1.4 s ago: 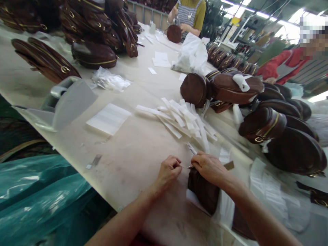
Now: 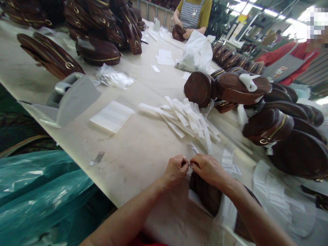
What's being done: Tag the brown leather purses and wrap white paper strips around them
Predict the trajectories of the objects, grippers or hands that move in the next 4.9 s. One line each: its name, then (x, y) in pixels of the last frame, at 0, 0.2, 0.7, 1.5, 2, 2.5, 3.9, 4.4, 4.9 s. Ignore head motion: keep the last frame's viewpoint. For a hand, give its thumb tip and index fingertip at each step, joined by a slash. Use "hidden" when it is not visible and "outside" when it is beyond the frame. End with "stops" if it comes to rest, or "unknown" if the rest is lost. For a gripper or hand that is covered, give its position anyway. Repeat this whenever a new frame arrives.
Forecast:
brown leather purse: (221, 201) (221, 201) (221, 200) (222, 200) (225, 203) (228, 205) (198, 166) (199, 173) (202, 181)
left hand: (188, 165)/(187, 169) (188, 166)/(187, 168) (189, 162)/(184, 162) (188, 162)/(184, 162) (189, 162)/(184, 161) (193, 162)/(189, 161) (205, 173)/(201, 166) unknown
right hand: (193, 163)/(191, 168) (193, 163)/(191, 168) (192, 165)/(193, 169) (191, 163)/(191, 167) (199, 165)/(199, 167) (220, 169)/(212, 162) unknown

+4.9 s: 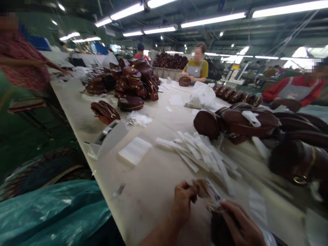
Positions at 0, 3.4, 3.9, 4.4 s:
brown leather purse: (297, 163) (297, 163) (300, 159) outside
left hand: (200, 186)/(194, 190) (257, 230)/(251, 231) unknown

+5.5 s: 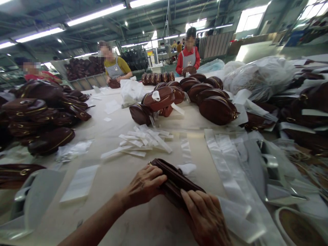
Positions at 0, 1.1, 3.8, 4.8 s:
brown leather purse: (177, 183) (174, 181) hidden (191, 169)
left hand: (167, 190)/(167, 181) (170, 187)/(174, 168) unknown
right hand: (190, 207)/(182, 193) (172, 222)/(162, 204) (166, 144)/(165, 143) (191, 154)/(193, 156)

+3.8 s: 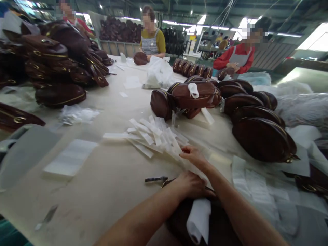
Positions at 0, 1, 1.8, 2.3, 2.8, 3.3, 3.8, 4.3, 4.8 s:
brown leather purse: hidden (212, 225) (209, 230) (206, 228) (208, 228) (209, 230) (211, 231) (210, 235) (210, 238)
wide white paper strip: (202, 169) (202, 169) (211, 169) (209, 175) (206, 177) (207, 177) (211, 179) (212, 188) (209, 214)
right hand: (182, 155)/(182, 153) (212, 184)/(212, 187) (210, 166)/(212, 170) (211, 182)/(212, 175) (210, 185)/(208, 178) (210, 186)/(208, 179) (214, 189)/(214, 178) (220, 209)/(214, 186) (218, 232)/(207, 212)

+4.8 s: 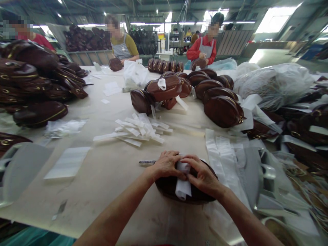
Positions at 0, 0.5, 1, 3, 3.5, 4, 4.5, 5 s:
wide white paper strip: (183, 167) (185, 170) (184, 166) hidden hidden (183, 171) (185, 174) (187, 173)
narrow white paper strip: hidden hidden hidden hidden hidden (254, 139) outside (188, 195)
left hand: (185, 180)/(185, 158) (186, 181)/(185, 172) (186, 189)/(186, 184) unknown
right hand: (189, 174)/(180, 164) (191, 179)/(184, 161) (192, 185)/(181, 174) (270, 143)/(262, 142) (223, 132)/(223, 129) (275, 136)/(265, 129) outside (212, 205)/(211, 198)

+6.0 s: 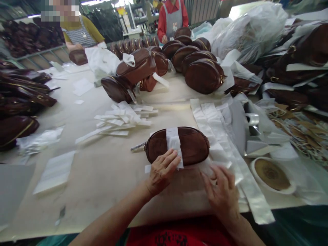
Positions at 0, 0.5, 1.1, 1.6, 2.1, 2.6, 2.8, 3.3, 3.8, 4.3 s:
wide white paper strip: (174, 143) (173, 148) (174, 151) (174, 163) (171, 158) (171, 148) (172, 147) (173, 142) (173, 145) (175, 144)
left hand: (172, 165)/(180, 158) (172, 166)/(179, 157) (174, 167)/(179, 159) (175, 169)/(179, 161) (173, 172)/(177, 164) (169, 170)/(173, 174) (170, 174)/(174, 174) (176, 167)/(178, 159) (177, 166)/(180, 158) (177, 165)/(181, 158)
right hand: (203, 175)/(206, 163) (182, 188)/(173, 189) (191, 199)/(180, 199) (187, 193)/(176, 192) (181, 184)/(172, 184) (175, 152)/(170, 155) (174, 149)/(172, 151) (175, 146)/(175, 150) (181, 143)/(184, 139) (278, 130)/(277, 136)

